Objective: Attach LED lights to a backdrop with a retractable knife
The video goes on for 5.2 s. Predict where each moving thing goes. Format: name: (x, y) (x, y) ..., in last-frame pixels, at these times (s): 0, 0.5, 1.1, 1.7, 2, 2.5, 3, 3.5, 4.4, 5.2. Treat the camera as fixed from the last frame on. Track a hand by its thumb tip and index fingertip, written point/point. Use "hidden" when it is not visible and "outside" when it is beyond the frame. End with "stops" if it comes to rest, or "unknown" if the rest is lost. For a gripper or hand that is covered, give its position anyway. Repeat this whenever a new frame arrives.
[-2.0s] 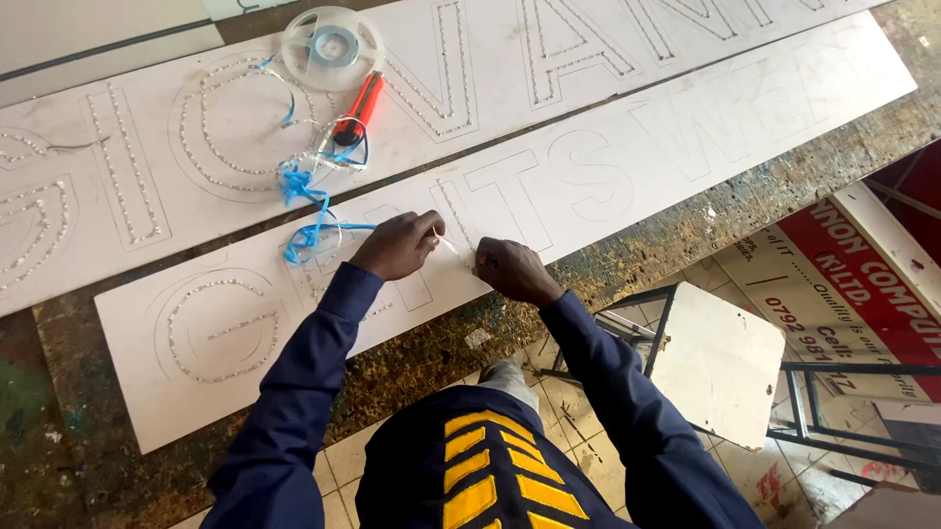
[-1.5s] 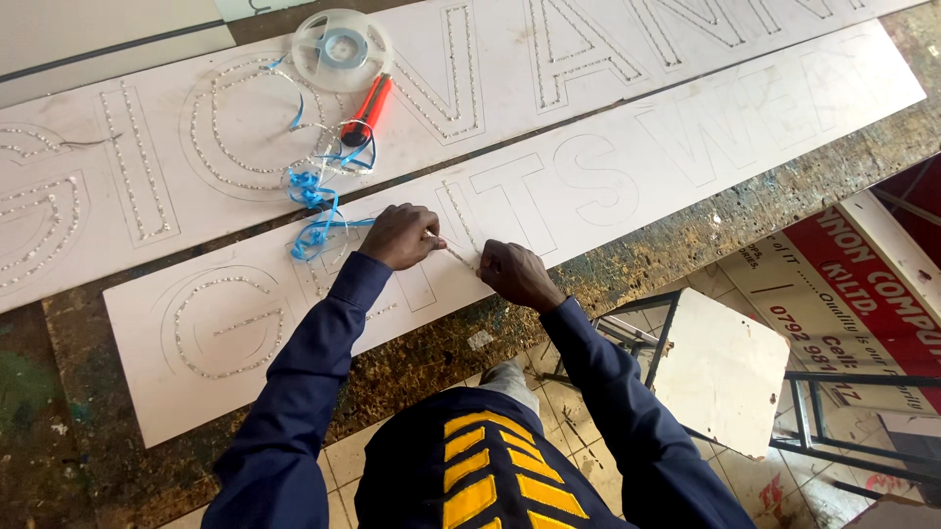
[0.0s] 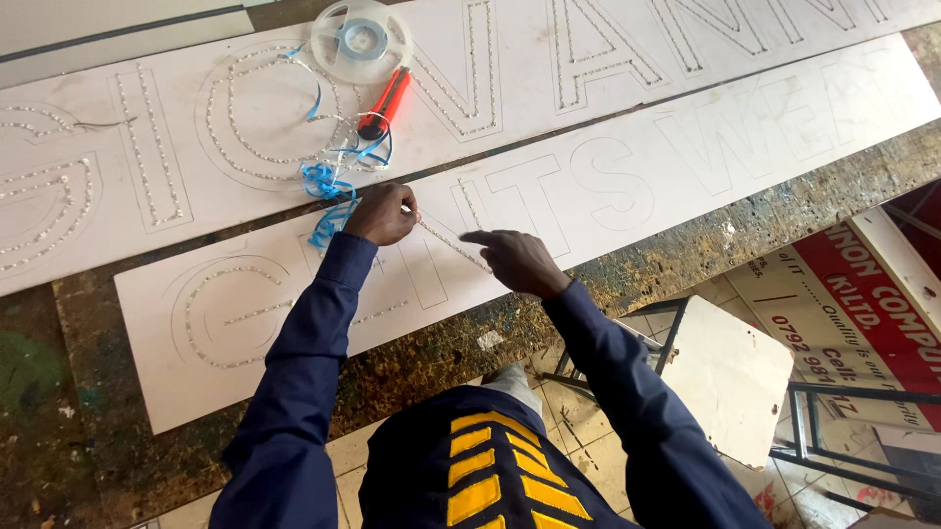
white LED strip with blue backing: (440, 238) (428, 228) (442, 238) (443, 240) (443, 241) (426, 228) (413, 217) (375, 191) (406, 214) (404, 214)
left hand: (413, 213)/(415, 215) (413, 214)/(415, 216) (415, 214)/(416, 214) (415, 214)/(416, 214) (414, 215)/(416, 214) (414, 216)/(417, 213) (403, 208)/(415, 207) (323, 159)/(324, 140) (396, 208)/(396, 208) (396, 217)/(402, 219)
right hand: (482, 251)/(463, 242) (488, 259)/(446, 237) (531, 291)/(490, 270) (520, 283)/(500, 281) (517, 274)/(496, 273) (466, 249)/(446, 245) (453, 247)/(424, 223) (450, 245)/(424, 225) (433, 246)/(417, 219) (431, 240)/(417, 222)

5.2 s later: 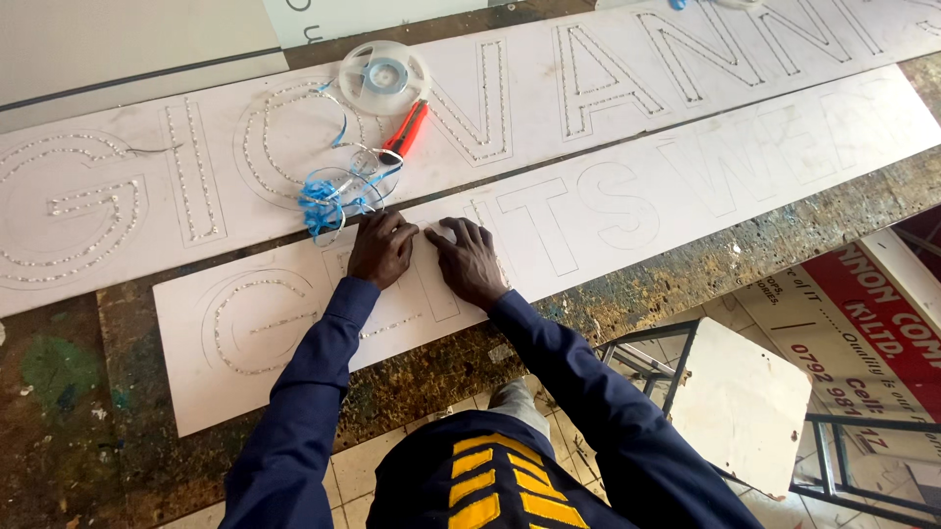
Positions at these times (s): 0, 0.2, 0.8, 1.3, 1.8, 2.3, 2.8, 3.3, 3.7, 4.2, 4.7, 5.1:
white LED strip with blue backing: (418, 228) (418, 228) (415, 228) (410, 230) (409, 231) (416, 230) (415, 233) (412, 233) (404, 244) (411, 241) (414, 240) (419, 237)
left hand: (409, 231)/(415, 233) (409, 232)/(415, 233) (410, 237)/(414, 237) (402, 239)/(404, 236) (403, 236)/(402, 238) (408, 240)/(408, 240) (410, 242)/(411, 240) (406, 243)/(404, 222) (401, 253)/(396, 228) (400, 248)/(406, 227) (415, 235)/(416, 235) (416, 237)/(423, 234)
right hand: (442, 252)/(429, 235) (443, 255)/(428, 235) (443, 256)/(424, 236) (440, 251)/(420, 226) (440, 252)/(419, 231) (434, 255)/(422, 231) (433, 254)/(420, 233) (434, 255)/(421, 237) (435, 261)/(412, 247) (427, 263)/(421, 260) (418, 272)/(417, 268) (420, 271)/(418, 270)

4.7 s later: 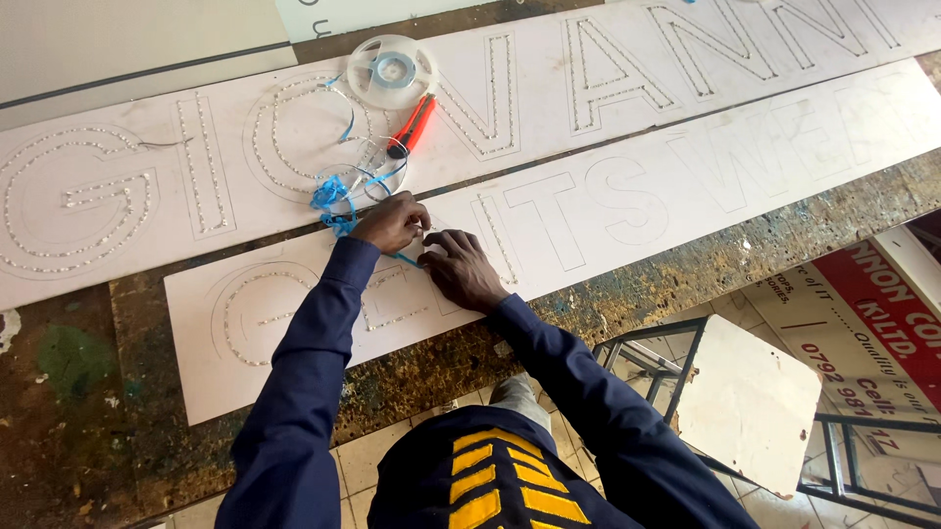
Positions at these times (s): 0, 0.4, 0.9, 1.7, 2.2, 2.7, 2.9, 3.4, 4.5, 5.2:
white LED strip with blue backing: (422, 235) (426, 232) (427, 232) (428, 235) (427, 244) (425, 271) (428, 281) (428, 261) (434, 269) (441, 289)
left hand: (423, 230)/(423, 230) (424, 233)/(430, 229) (426, 230)/(430, 227) (427, 228)/(433, 224) (425, 227)/(428, 225) (417, 260)/(417, 260) (420, 278)/(423, 279) (421, 235)/(421, 235) (428, 264)/(423, 256) (439, 294)/(447, 288)
right hand: (425, 267)/(424, 263) (427, 266)/(426, 265) (431, 257)/(433, 260) (432, 254)/(432, 257) (450, 270)/(428, 260) (454, 278)/(436, 275) (454, 288)/(442, 287) (441, 288)/(441, 283) (455, 292)/(439, 280) (451, 263)/(445, 248)

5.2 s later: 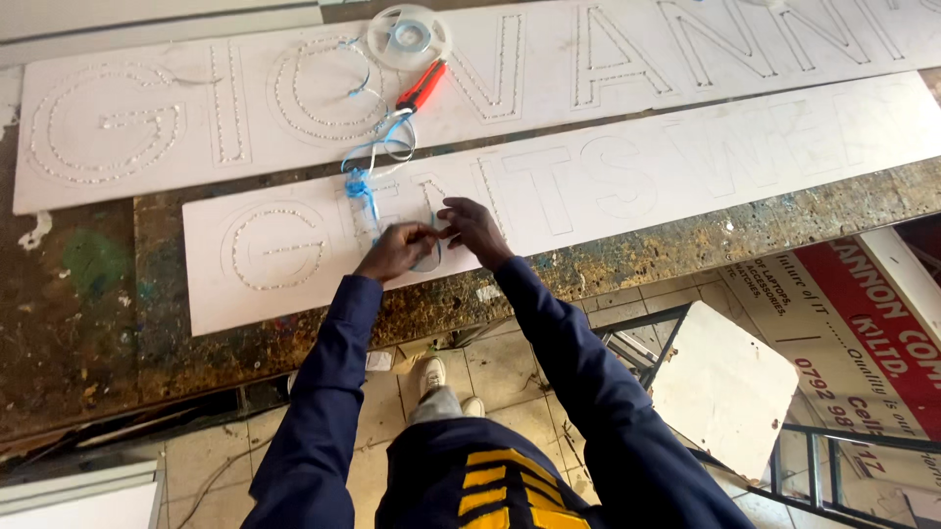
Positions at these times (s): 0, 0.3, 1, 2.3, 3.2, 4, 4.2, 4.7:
white LED strip with blue backing: (437, 235) (425, 232) (430, 227) (440, 231) (436, 210) stops
left hand: (433, 237)/(442, 234) (416, 229)/(418, 213) (415, 231)/(421, 219) (431, 222)/(435, 183) (430, 185)/(426, 182) stops
right hand: (448, 212)/(444, 200) (440, 224)/(435, 222) (439, 227)/(439, 217) (518, 257)/(526, 269) (446, 239)/(445, 234) (464, 243)/(466, 229) (451, 231)/(451, 222) (452, 220)/(449, 215)

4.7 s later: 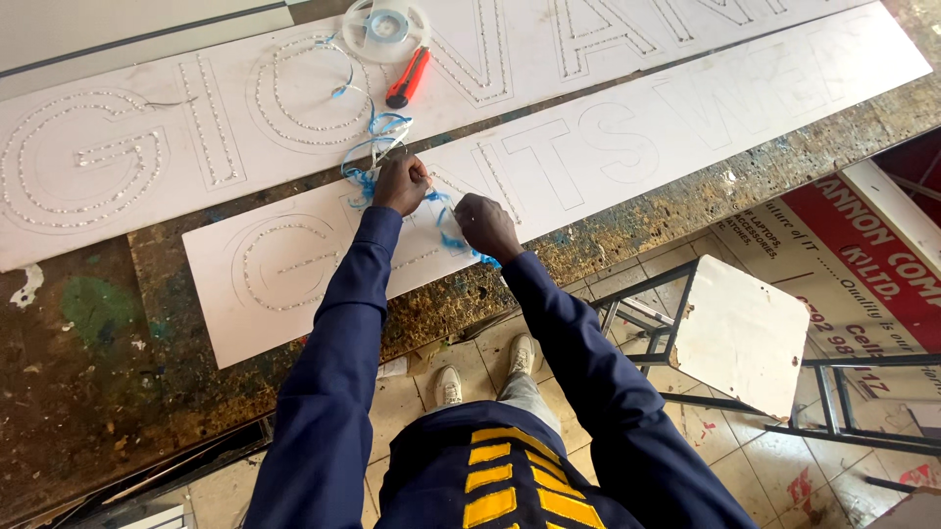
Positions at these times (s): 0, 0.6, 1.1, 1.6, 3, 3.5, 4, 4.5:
left hand: (426, 180)/(425, 178) (428, 184)/(425, 179) (428, 183)/(425, 179) (429, 182)/(423, 178) (427, 184)/(426, 180) (433, 192)/(430, 185) (440, 202)/(434, 184) (439, 205)/(435, 187)
right hand: (459, 215)/(455, 210) (457, 234)/(448, 216) (463, 241)/(450, 232) (465, 248)/(453, 241) (466, 254)/(450, 240) (465, 260)/(452, 243) stops

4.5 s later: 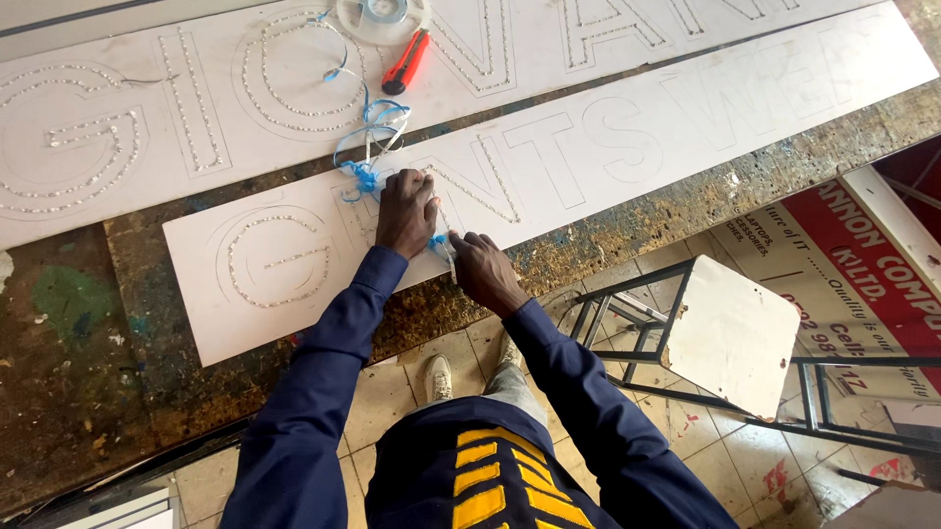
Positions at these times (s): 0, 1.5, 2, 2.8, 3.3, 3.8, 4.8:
white LED strip with blue backing: (443, 222) (446, 225) (447, 230) (452, 241) (460, 253) (466, 251) (471, 243)
left hand: (435, 199)/(432, 180) (450, 228)/(435, 190) (450, 231)/(436, 189) (455, 238)/(433, 190) (457, 240)/(443, 196) (460, 247)/(455, 246) (462, 237)/(461, 239)
right hand: (459, 259)/(447, 237) (459, 264)/(447, 238) (459, 260)/(451, 238) (458, 265)/(464, 247) (466, 269)/(468, 248) (481, 247)/(476, 243) (483, 230)/(480, 229)

